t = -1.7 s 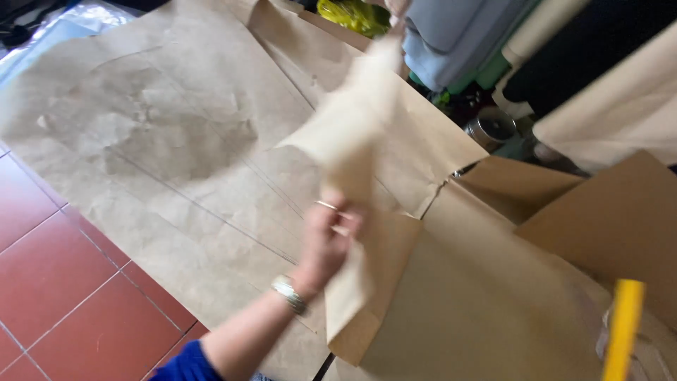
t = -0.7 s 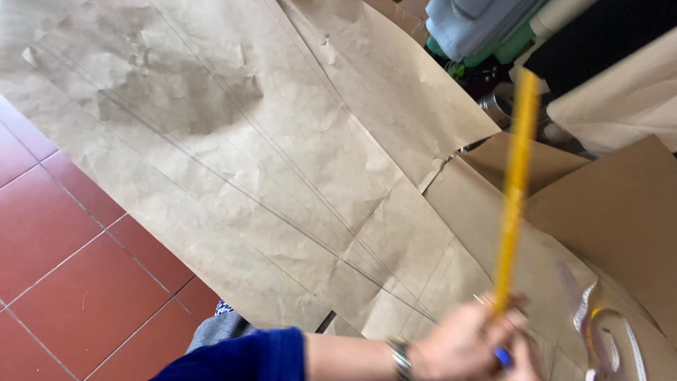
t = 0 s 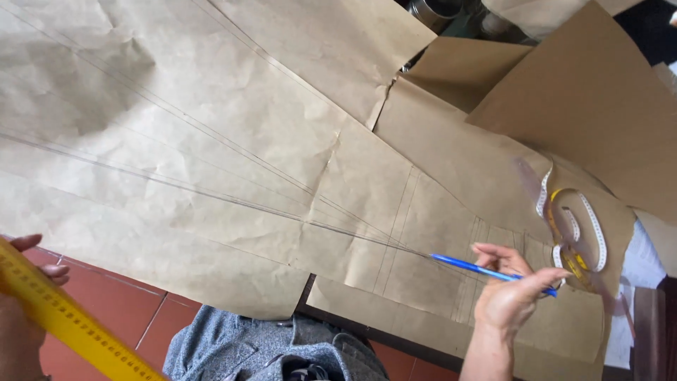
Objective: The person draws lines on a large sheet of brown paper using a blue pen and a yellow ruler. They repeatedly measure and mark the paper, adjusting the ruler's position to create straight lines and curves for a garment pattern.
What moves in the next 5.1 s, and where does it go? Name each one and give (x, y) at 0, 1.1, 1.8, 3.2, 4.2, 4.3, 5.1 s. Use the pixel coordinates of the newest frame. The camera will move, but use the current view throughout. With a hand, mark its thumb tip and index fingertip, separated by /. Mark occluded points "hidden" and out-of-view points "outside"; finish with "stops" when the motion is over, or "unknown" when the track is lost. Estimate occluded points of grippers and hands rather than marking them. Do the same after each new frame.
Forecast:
yellow ruler: (74, 326) (47, 270) (62, 202) (74, 201) outside outside (107, 252)
blue pen: (492, 274) (378, 254) (255, 176) (243, 174) (294, 173) (302, 172) (248, 178)
left hand: (3, 247)/(29, 235) outside/(4, 224) (47, 238)/(44, 227) (66, 231)/(60, 220) outside outside (120, 237)/(116, 227)
right hand: (561, 273)/(479, 248) (359, 257)/(359, 245) (241, 192)/(235, 170) (228, 188)/(224, 174) (280, 205)/(274, 188) (286, 205)/(283, 189) (234, 191)/(230, 178)

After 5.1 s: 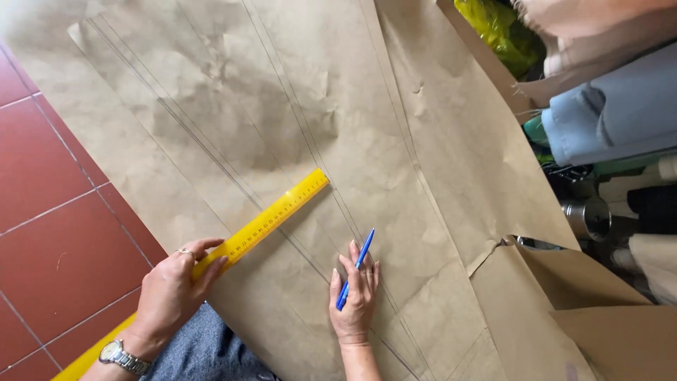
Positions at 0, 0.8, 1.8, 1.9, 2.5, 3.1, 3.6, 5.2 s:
blue pen: (355, 269) (355, 267) (355, 269) (356, 268) (353, 264) (351, 256) (352, 256) outside
right hand: (336, 272)/(339, 260) (335, 270)/(337, 259) (337, 272)/(338, 261) (337, 272)/(339, 261) (334, 265)/(336, 254) (332, 257)/(334, 248) (333, 257)/(335, 248) outside

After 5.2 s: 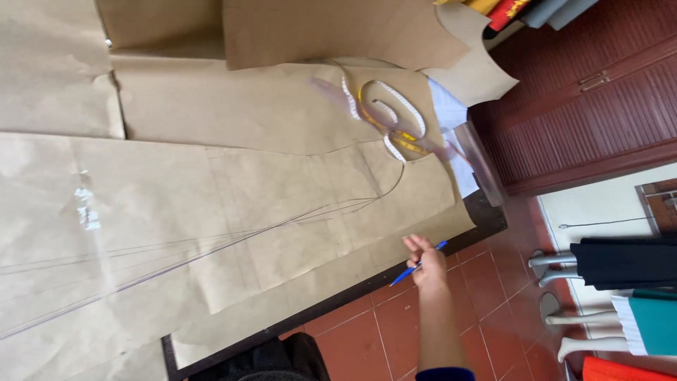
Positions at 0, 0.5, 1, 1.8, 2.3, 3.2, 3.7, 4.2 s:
blue pen: (419, 264) (404, 256) (390, 264) (117, 289) outside (236, 327) (229, 315) (218, 298)
brown paper dress pattern piece: (69, 249) (69, 249) (32, 253) (36, 254) (71, 252) (54, 256) (8, 277) (1, 275)
right hand: (420, 238)/(417, 239) (405, 221)/(398, 228) (392, 228)/(378, 235) (58, 290)/(57, 287) outside (198, 299)/(202, 283) (189, 292)/(198, 286) (177, 274)/(187, 266)

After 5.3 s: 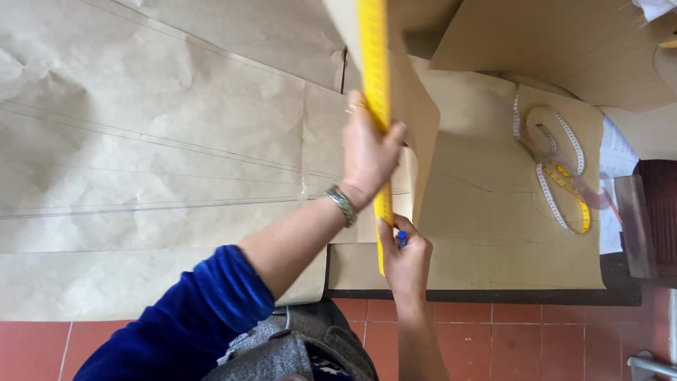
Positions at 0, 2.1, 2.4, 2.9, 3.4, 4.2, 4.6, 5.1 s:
yellow ruler: (379, 122) (314, 239) (350, 238) (333, 235) (301, 234) (296, 231) (351, 236) (363, 236)
blue pen: (401, 238) (535, 252) (518, 245) (495, 257) (550, 209) (515, 246) (507, 250) (505, 253)
brown paper dress pattern piece: (270, 169) (264, 166) (259, 164) (259, 164) (280, 154) (270, 170) stops
left hand: (397, 127)/(375, 114) (184, 242)/(165, 241) (231, 240)/(220, 232) (218, 238)/(210, 238) (186, 237)/(179, 229) (180, 239)/(176, 234) (207, 239)/(202, 239) (225, 243)/(219, 240)
right hand: (383, 223)/(382, 224) (590, 264)/(527, 238) (522, 237)/(509, 231) (481, 250)/(479, 242) (522, 211)/(535, 198) (495, 244)/(495, 243) (485, 250)/(486, 246) (486, 251)/(483, 248)

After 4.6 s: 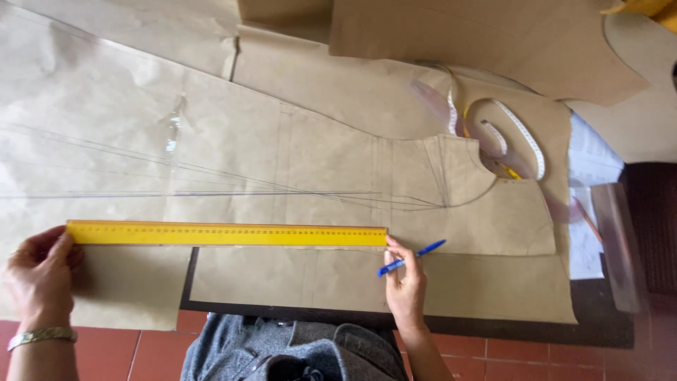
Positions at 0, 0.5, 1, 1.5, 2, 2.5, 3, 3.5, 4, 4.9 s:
yellow ruler: (227, 234) (242, 234) (242, 236) (263, 237) (383, 256) (411, 245) (407, 242) (407, 242) (409, 243) (194, 269)
blue pen: (411, 257) (417, 262) (417, 263) (432, 254) (457, 240) (477, 229) (470, 224) (472, 224) (471, 225) (364, 245)
left hand: (68, 231)/(65, 231) (78, 235)/(77, 231) (79, 234)/(77, 234) (111, 236)/(108, 238) (244, 253)/(243, 248) (282, 268)/(288, 245) (283, 265)/(292, 245) (283, 264)/(293, 243) (282, 265)/(290, 247) (19, 267)/(9, 261)
right hand: (386, 256)/(387, 252) (395, 259)/(394, 255) (393, 261)/(393, 255) (404, 251)/(408, 250) (425, 255)/(445, 256) (448, 243)/(463, 243) (442, 239)/(459, 236) (444, 240)/(457, 236) (444, 241)/(458, 239) (337, 261)/(349, 261)

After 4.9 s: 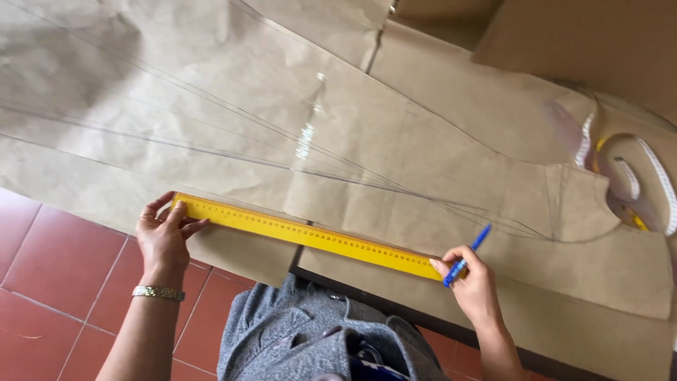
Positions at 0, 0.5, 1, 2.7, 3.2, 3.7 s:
yellow ruler: (309, 237) (274, 214) (251, 203) (261, 208) (279, 208) (285, 216)
blue pen: (467, 255) (438, 260) (430, 267) hidden hidden (454, 276)
left hand: (181, 202)/(173, 195) (134, 174)/(130, 171) (132, 168)/(130, 168) (155, 181)/(155, 182) (158, 180)/(154, 179) (145, 181)/(147, 180)
right hand: (434, 263)/(447, 266) (422, 248)/(429, 248) (409, 254)/(414, 251) unknown

